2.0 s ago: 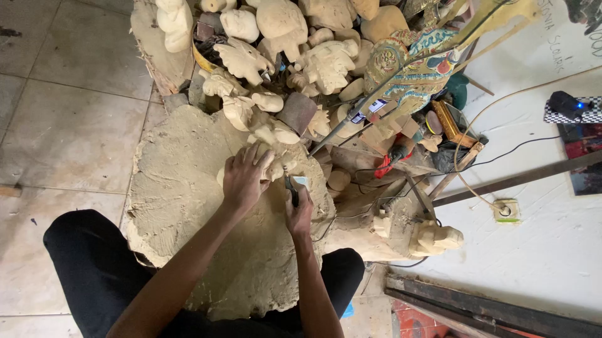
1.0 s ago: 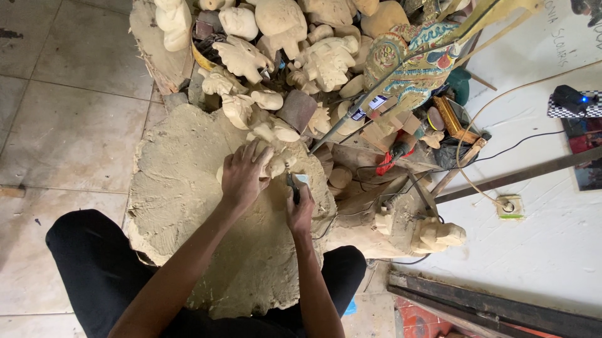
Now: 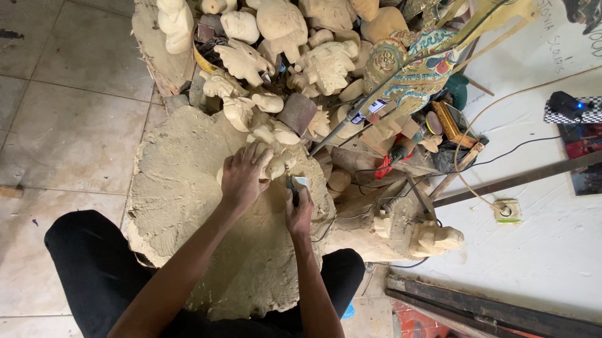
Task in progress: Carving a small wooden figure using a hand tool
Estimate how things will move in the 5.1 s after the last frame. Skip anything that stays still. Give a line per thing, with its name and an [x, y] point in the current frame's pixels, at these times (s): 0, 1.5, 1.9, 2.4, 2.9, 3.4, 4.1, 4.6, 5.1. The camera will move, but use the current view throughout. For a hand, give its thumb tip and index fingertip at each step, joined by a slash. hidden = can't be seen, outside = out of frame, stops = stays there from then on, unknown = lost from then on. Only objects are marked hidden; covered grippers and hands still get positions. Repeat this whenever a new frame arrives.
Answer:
left hand: [266, 178]/[268, 150] [266, 179]/[262, 137] stops

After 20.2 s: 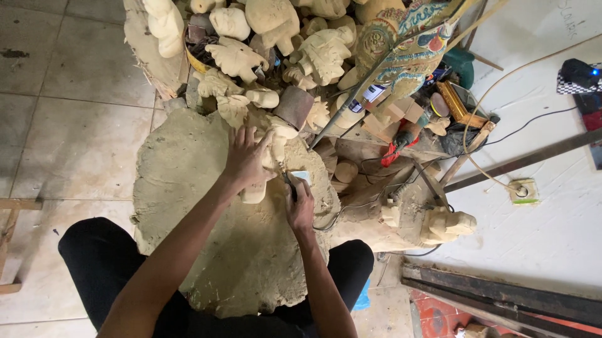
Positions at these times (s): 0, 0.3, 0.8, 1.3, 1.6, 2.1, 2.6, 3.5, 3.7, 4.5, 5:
left hand: [270, 173]/[270, 130] [269, 175]/[267, 131] [269, 179]/[264, 135] [271, 178]/[269, 141] [271, 171]/[268, 140] [267, 159]/[273, 141] [265, 157]/[271, 141] [265, 157]/[272, 141] [265, 160]/[271, 141] [267, 170]/[268, 141] [268, 171]/[269, 141]

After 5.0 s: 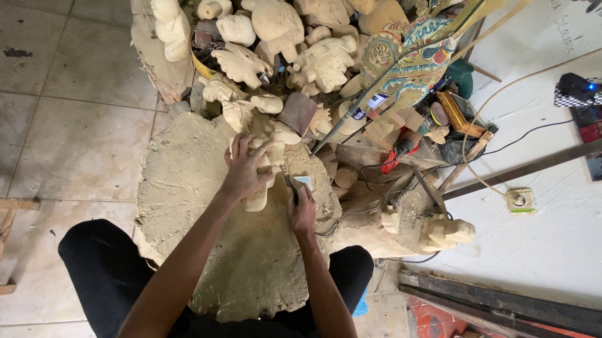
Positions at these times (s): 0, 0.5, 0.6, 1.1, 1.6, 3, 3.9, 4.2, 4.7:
small pale wooden figure: [259, 170] [259, 171] [259, 171] [259, 171] [259, 168] [269, 152] stops
left hand: [271, 174]/[271, 145] [270, 173]/[273, 145] [270, 174]/[273, 145] [271, 174]/[272, 145] [272, 177]/[271, 133] [279, 170]/[276, 141] stops

